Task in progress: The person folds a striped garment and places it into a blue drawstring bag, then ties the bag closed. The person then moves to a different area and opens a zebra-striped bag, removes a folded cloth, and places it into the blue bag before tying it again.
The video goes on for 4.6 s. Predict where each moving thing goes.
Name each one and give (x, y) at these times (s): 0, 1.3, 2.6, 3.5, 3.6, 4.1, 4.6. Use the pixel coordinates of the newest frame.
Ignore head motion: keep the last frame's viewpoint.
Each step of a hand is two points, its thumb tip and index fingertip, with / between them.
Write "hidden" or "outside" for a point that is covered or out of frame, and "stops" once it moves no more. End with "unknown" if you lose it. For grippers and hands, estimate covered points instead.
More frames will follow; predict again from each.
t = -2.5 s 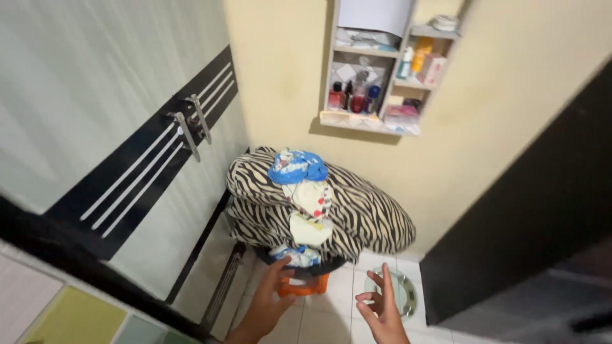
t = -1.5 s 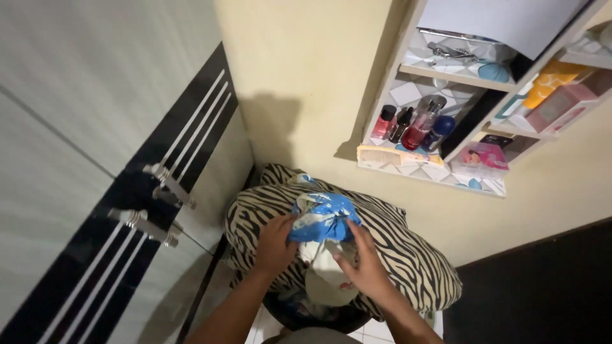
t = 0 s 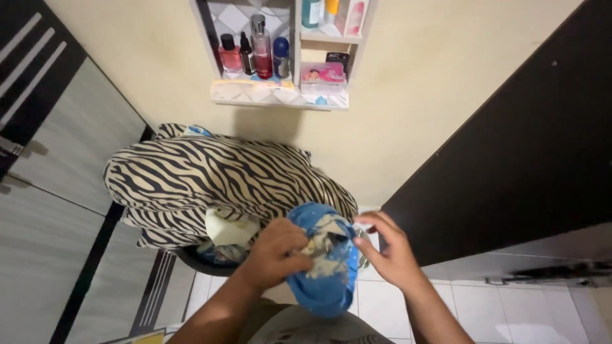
blue and white patterned drawstring cloth bag: (323, 258) (330, 272) (159, 306) (161, 309) (140, 318) (189, 310) (223, 337)
left hand: (318, 256)/(309, 261) (325, 283)/(302, 239) (198, 277)/(216, 262) (213, 276)/(223, 274) (211, 282)/(197, 289) (205, 288)/(211, 267) (232, 294)/(247, 289)
right hand: (355, 238)/(353, 220) (377, 232)/(367, 229) (227, 293)/(211, 240) (215, 298)/(195, 255) (197, 319)/(183, 261) (230, 302)/(227, 276) (243, 309)/(231, 271)

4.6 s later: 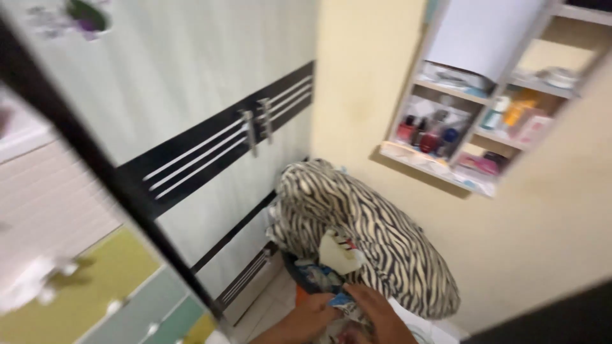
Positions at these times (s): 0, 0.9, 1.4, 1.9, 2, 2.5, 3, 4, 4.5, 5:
blue and white patterned drawstring cloth bag: (342, 318) (249, 324) (191, 298) (177, 276) (179, 274) (185, 263) (174, 265) (190, 257) stops
left hand: (344, 299)/(350, 306) (239, 316)/(252, 304) (179, 301)/(175, 302) (169, 278)/(166, 270) (172, 283)/(171, 273) (173, 270)/(181, 261) (182, 256)/(180, 268) (188, 261)/(190, 254) (188, 269)/(191, 261) (187, 272)/(189, 264)
right hand: (344, 319)/(344, 283) (264, 313)/(253, 296) (205, 294)/(200, 280) (189, 272)/(185, 261) (185, 265)/(183, 259) (190, 253)/(192, 253) (190, 263)/(178, 256) (215, 252)/(207, 236) (177, 253)/(179, 251) (185, 262)/(185, 249)

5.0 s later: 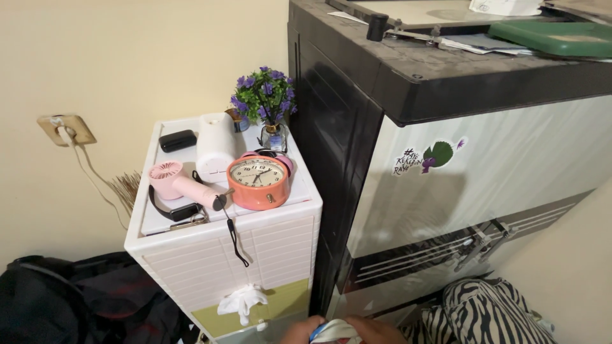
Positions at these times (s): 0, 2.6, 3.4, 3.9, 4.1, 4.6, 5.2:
blue and white patterned drawstring cloth bag: (335, 333) (322, 340) outside outside outside outside outside
left hand: (328, 339)/(329, 327) (310, 332)/(314, 326) outside/(333, 339) outside outside outside outside
right hand: outside/(338, 319) outside/(327, 335) outside outside outside outside outside

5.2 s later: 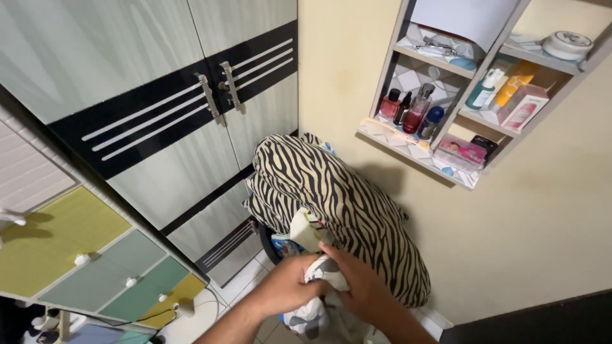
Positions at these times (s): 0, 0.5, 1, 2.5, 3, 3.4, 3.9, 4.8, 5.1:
blue and white patterned drawstring cloth bag: (320, 298) (330, 298) (326, 294) (243, 263) (211, 261) (206, 264) (213, 261) (252, 274) (250, 287)
left hand: (327, 288)/(332, 278) (322, 286)/(332, 276) (332, 287)/(332, 289) (229, 268)/(239, 251) (209, 267)/(218, 250) (205, 262)/(213, 252) (204, 255)/(222, 238) (249, 278)/(251, 257) (250, 304)/(250, 300)
right hand: (321, 287)/(322, 247) (352, 288)/(340, 261) (336, 292)/(339, 248) (246, 268)/(247, 243) (194, 256)/(206, 250) (189, 264)/(213, 247) (201, 265)/(219, 258) (245, 287)/(262, 260) outside/(278, 267)

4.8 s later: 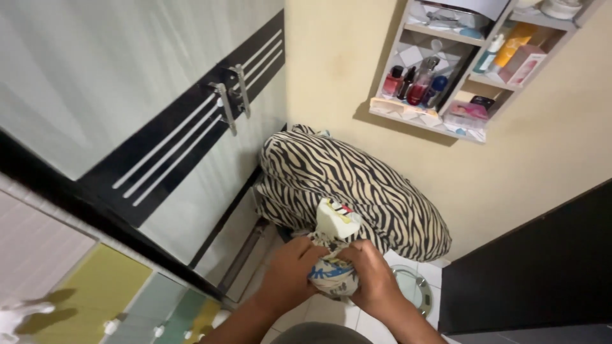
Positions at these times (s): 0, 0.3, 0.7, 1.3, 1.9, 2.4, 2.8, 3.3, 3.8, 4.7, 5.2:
blue and white patterned drawstring cloth bag: (332, 271) (349, 283) (389, 297) (404, 302) (413, 282) (430, 279) (427, 273) (425, 276) (390, 241) (348, 207) (351, 210)
left hand: (329, 276)/(325, 256) (363, 298)/(362, 294) (402, 317)/(403, 317) (434, 320)/(433, 317) (417, 279)/(417, 264) (432, 274)/(425, 275) (430, 277)/(418, 274) (433, 308)/(432, 267) (405, 221)/(390, 218) (341, 196)/(344, 194) (357, 204)/(361, 193)
right hand: (329, 286)/(338, 255) (372, 341)/(358, 256) (404, 282)/(394, 265) (392, 276)/(388, 269) (434, 271)/(439, 271) (440, 290)/(455, 292) (453, 266)/(448, 249) (436, 255)/(438, 244) (401, 236)/(407, 224) (365, 212)/(370, 210) (368, 214)/(374, 219)

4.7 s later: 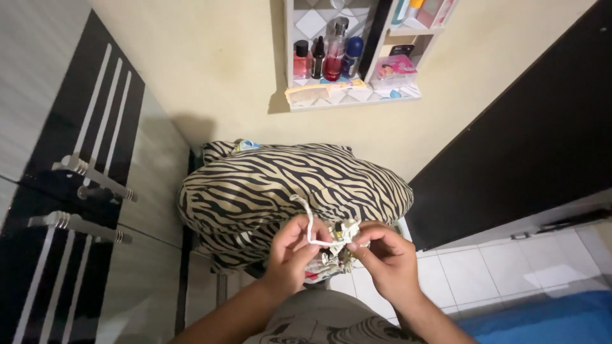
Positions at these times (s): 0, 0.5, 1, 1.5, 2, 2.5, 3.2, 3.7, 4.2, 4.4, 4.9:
blue and white patterned drawstring cloth bag: (331, 254) (335, 255) (331, 262) (337, 261) (335, 262) (330, 260) (329, 260) (331, 254) (371, 256) (396, 254) (471, 246)
left hand: (318, 247)/(321, 244) (338, 245)/(336, 229) (340, 244)/(335, 245) (332, 244)/(323, 249) (342, 246)/(339, 242) (324, 233)/(327, 240) (329, 241)/(329, 241) (318, 234)/(317, 229) (378, 256)/(374, 249) (401, 253)/(395, 252) (468, 241)/(454, 247)
right hand: (350, 247)/(355, 244) (354, 247)/(364, 253) (343, 250)/(345, 235) (357, 240)/(357, 234) (354, 241)/(352, 237) (387, 241)/(384, 245) (337, 250)/(339, 246) (351, 249)/(350, 244) (391, 248)/(388, 244) (414, 246)/(409, 242) (487, 245)/(484, 241)

